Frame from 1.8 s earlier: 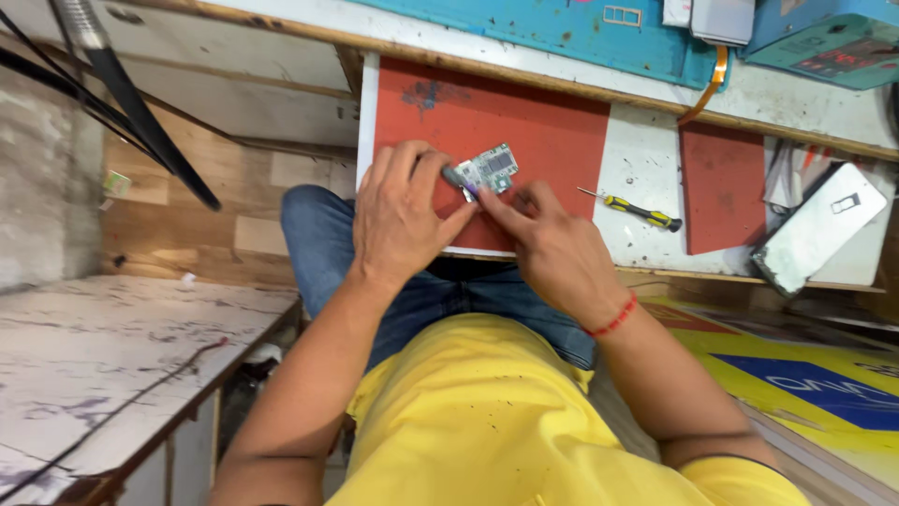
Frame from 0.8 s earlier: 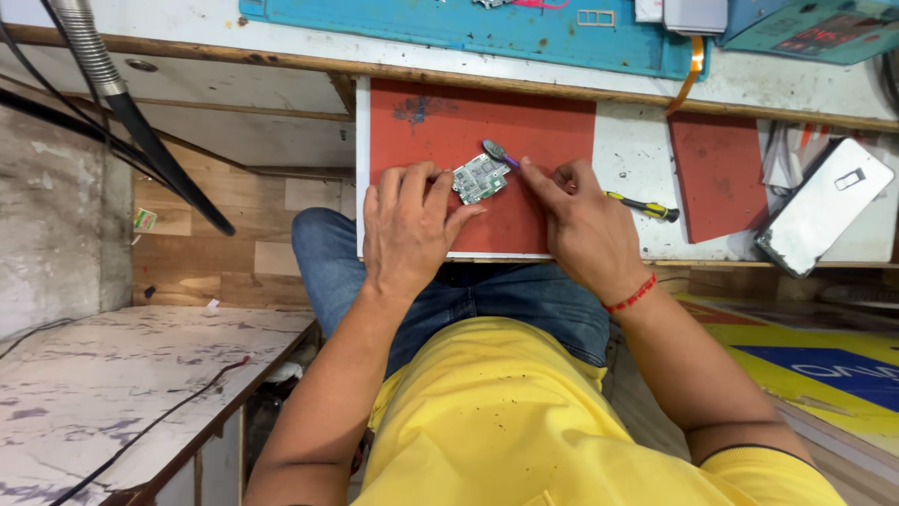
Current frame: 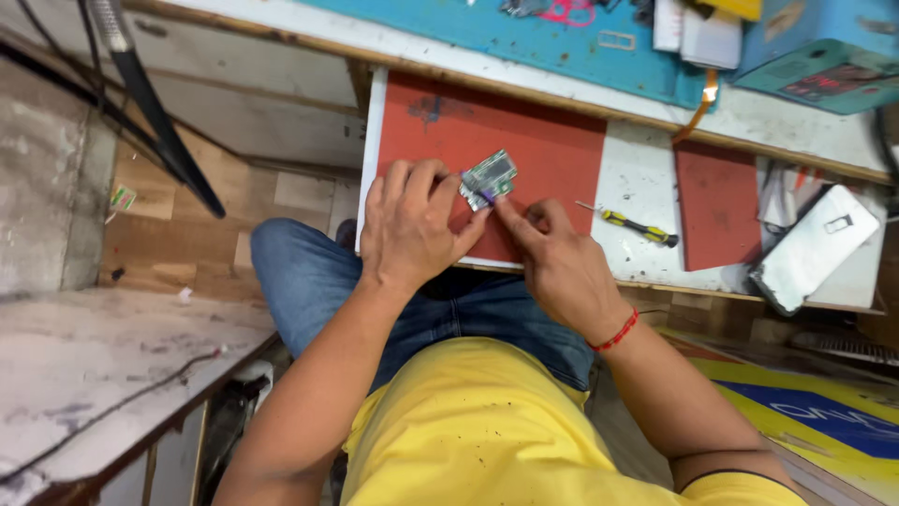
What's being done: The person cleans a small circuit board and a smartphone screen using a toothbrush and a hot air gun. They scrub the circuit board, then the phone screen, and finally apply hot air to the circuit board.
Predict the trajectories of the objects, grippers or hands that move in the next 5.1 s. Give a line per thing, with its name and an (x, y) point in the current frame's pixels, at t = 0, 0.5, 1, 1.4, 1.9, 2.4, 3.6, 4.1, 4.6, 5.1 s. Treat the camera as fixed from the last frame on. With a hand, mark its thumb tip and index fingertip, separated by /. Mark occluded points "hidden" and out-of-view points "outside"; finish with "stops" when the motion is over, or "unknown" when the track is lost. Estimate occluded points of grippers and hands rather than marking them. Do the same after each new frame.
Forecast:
purple toothbrush: (490, 198) (488, 198) (482, 205) (511, 186) (485, 197) (506, 189) (504, 183) (510, 176) (501, 177) (478, 182)
left hand: (480, 208)/(456, 176) (477, 205)/(449, 166) (475, 212)/(457, 176) (473, 210)/(454, 177) (480, 207)/(455, 177) (476, 211)/(452, 173) (474, 217)/(449, 188) (471, 216)/(446, 193) (466, 211)/(443, 178) (475, 215)/(446, 163)
right hand: (531, 243)/(501, 195) (531, 241)/(498, 198) (535, 250)/(502, 205) (551, 230)/(517, 181) (531, 231)/(499, 196) (551, 236)/(516, 190) (539, 221)/(512, 178) (551, 224)/(519, 183) (542, 223)/(515, 184) (523, 222)/(493, 189)

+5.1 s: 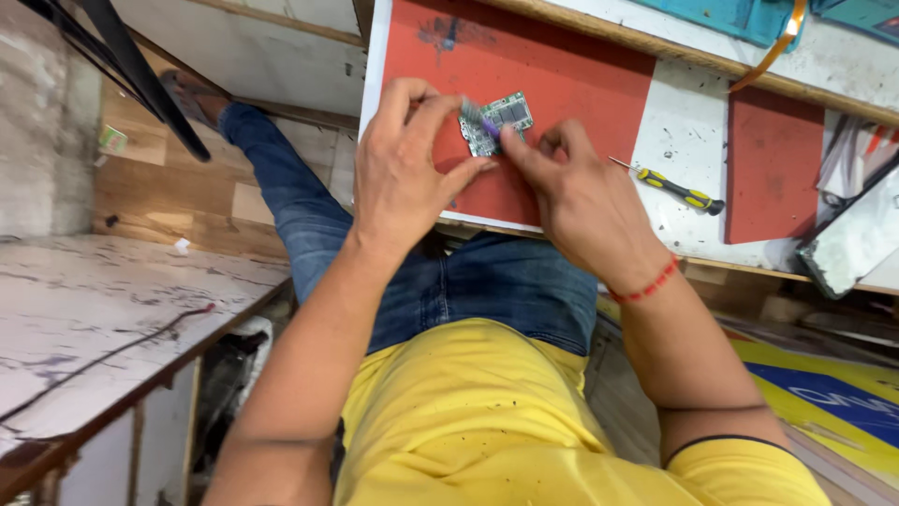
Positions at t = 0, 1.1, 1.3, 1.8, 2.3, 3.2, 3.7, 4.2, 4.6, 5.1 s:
purple toothbrush: (493, 129) (504, 143) (520, 133) (511, 163) (501, 159) (505, 155) (499, 158) (514, 143) (784, 108) (547, 126)
left hand: (488, 169)/(457, 105) (484, 163)/(451, 125) (485, 165)/(450, 125) (484, 164)/(449, 128) (487, 161)/(457, 132) (482, 164)/(457, 128) (485, 165)/(459, 119) (481, 167)/(456, 131) stops
right hand: (543, 179)/(511, 139) (555, 193)/(517, 144) (568, 189)/(534, 132) (556, 210)/(522, 164) (553, 205)/(517, 157) (562, 206)/(518, 147) (545, 199)/(510, 151) (547, 185)/(525, 134) (761, 149)/(820, 100) (582, 187)/(560, 140)

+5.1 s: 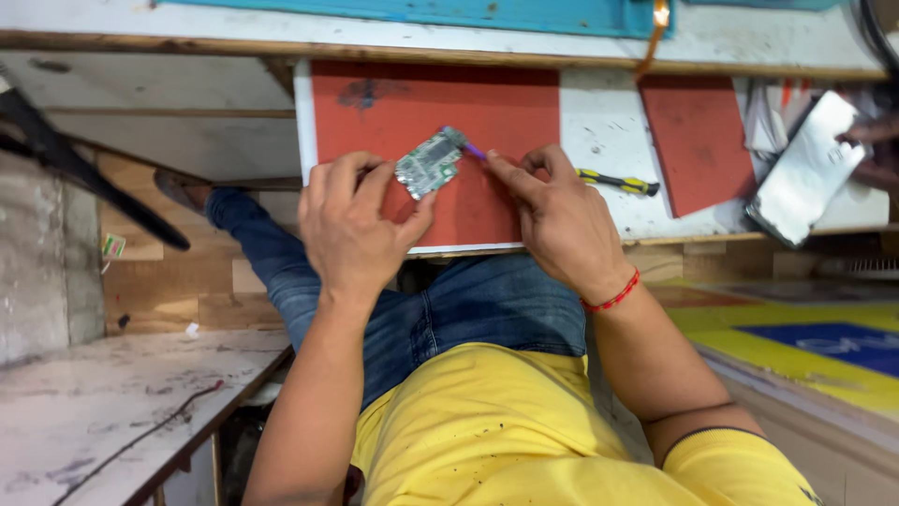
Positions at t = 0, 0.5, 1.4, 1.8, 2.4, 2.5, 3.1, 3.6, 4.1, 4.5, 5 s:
small green circuit board: (428, 163) (416, 170) (420, 173) (421, 169) (418, 174) (419, 169) (416, 167) (411, 177) (417, 166) (419, 165) (410, 166)
purple toothbrush: (475, 152) (452, 151) (444, 157) (432, 197) (442, 160) (433, 179) (443, 196) (439, 187) (436, 179) (453, 149) (430, 173)
left hand: (425, 197)/(392, 171) (418, 199)/(387, 171) (421, 210)/(383, 174) (421, 204)/(388, 172) (423, 204)/(383, 179) (424, 204)/(385, 178) (421, 206)/(385, 182) (417, 205)/(381, 180) (421, 193)/(386, 175) (424, 201)/(386, 176) (413, 195)/(374, 159)
right hand: (521, 199)/(489, 161) (497, 195)/(463, 158) (507, 201)/(456, 161) (489, 221)/(436, 190) (493, 202)/(454, 166) (489, 217)/(444, 184) (492, 227)/(450, 192) (745, 140)/(802, 95) (508, 219)/(463, 185) (510, 215)/(461, 176) (481, 206)/(440, 171)

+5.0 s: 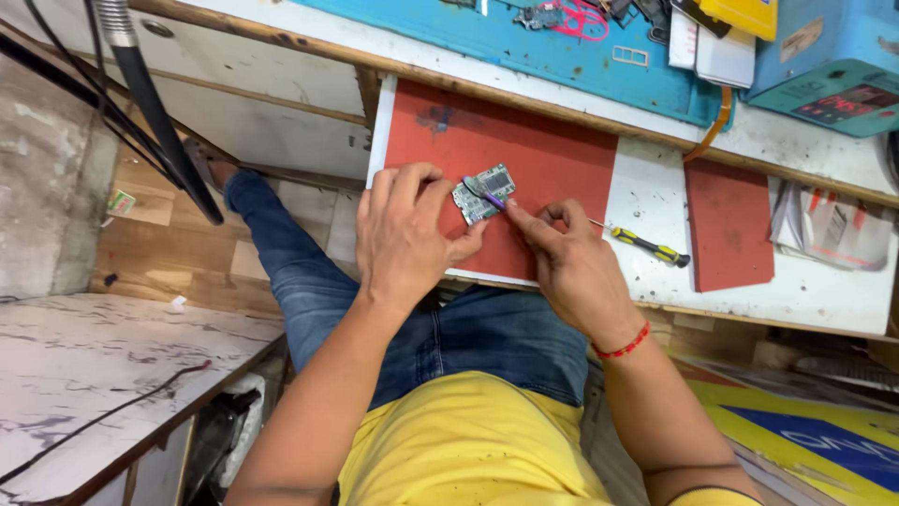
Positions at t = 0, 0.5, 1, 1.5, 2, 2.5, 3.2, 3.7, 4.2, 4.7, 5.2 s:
purple toothbrush: (496, 202) (514, 181) (511, 202) (513, 185) (513, 198) (505, 212) (527, 193) (530, 180) (522, 179) (526, 184) (508, 209)
left hand: (477, 220)/(452, 178) (480, 226)/(448, 188) (483, 226)/(450, 189) (480, 232)/(451, 194) (482, 227)/(452, 197) (484, 229)/(453, 196) (482, 233)/(452, 195) (487, 221)/(460, 188) (480, 222)/(456, 187) (487, 218)/(460, 191) (474, 221)/(448, 190)
right hand: (536, 244)/(508, 203) (552, 252)/(523, 203) (564, 260)/(527, 214) (548, 241)/(519, 202) (548, 245)/(521, 202) (550, 248)/(521, 205) (551, 253)/(528, 207) (556, 243)/(535, 191) (551, 248)/(523, 199) (564, 250)/(532, 202) (546, 254)/(519, 215)

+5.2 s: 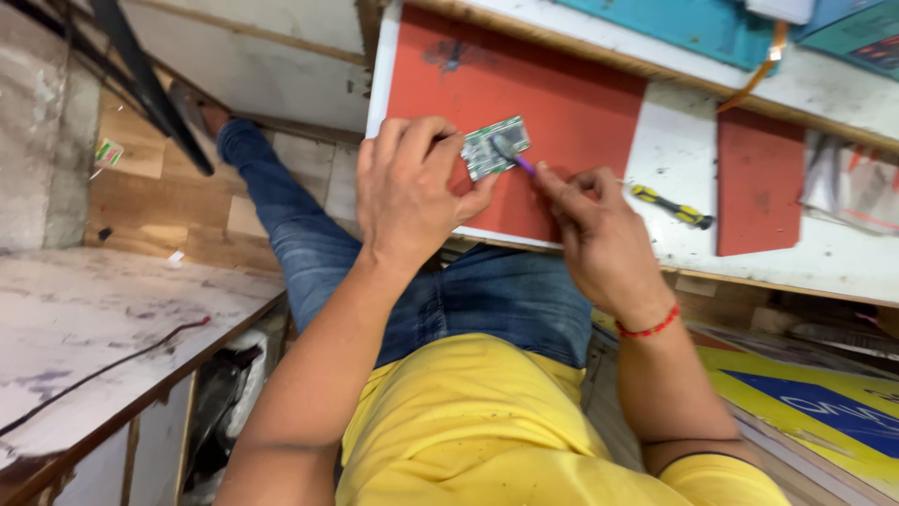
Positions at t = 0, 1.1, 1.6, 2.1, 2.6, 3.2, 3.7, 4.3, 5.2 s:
purple toothbrush: (524, 166) (513, 173) (531, 154) (540, 147) (523, 161) (534, 148) (526, 158) (512, 156) (523, 133)
right hand: (563, 215)/(536, 173) (544, 228)/(529, 175) (571, 220)/(547, 157) (568, 217)/(548, 155) (563, 216)/(534, 166) (565, 215)/(544, 151) (558, 207)/(530, 146) (549, 201)/(516, 150) (566, 210)/(528, 154)

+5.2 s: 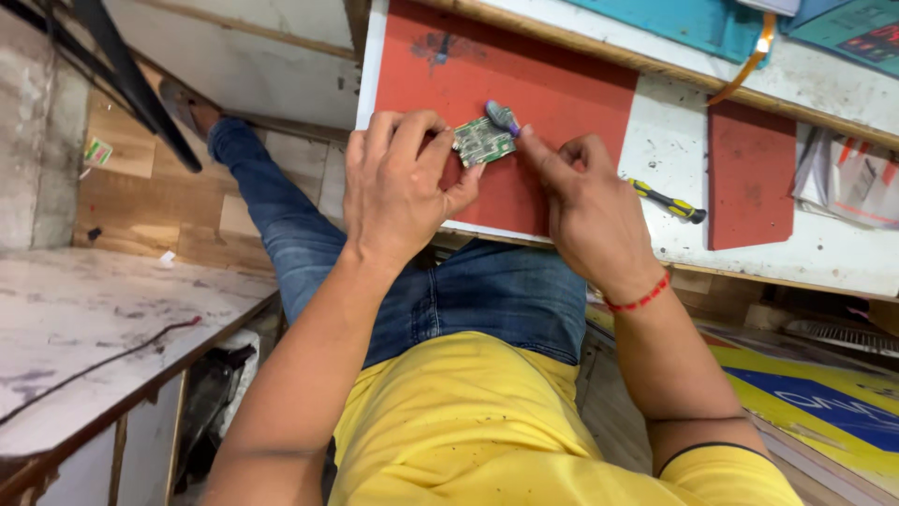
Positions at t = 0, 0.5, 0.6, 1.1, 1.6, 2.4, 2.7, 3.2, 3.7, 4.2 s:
small green circuit board: (485, 139) (485, 139) (489, 141) (489, 139) (487, 133) (493, 136) (488, 138) (493, 125) (493, 132) (499, 121)
purple toothbrush: (514, 129) (512, 155) (511, 163) (528, 135) (520, 129) (498, 157) (524, 123) (520, 130) (505, 161) (492, 150)
left hand: (475, 170)/(453, 141) (472, 178)/(445, 135) (478, 181)/(441, 136) (478, 173)/(451, 142) (476, 170)/(453, 136) (476, 179)/(456, 130) (478, 170)/(450, 131) (483, 163)/(455, 123) (485, 169)/(456, 105) (484, 163)/(464, 116)
right hand: (559, 206)/(520, 151) (559, 203)/(521, 155) (559, 204)/(523, 152) (560, 188)/(531, 136) (560, 188)/(525, 136) (540, 190)/(504, 142) (552, 178)/(529, 128) (553, 198)/(524, 149) (564, 187)/(525, 137) (551, 190)/(515, 139)

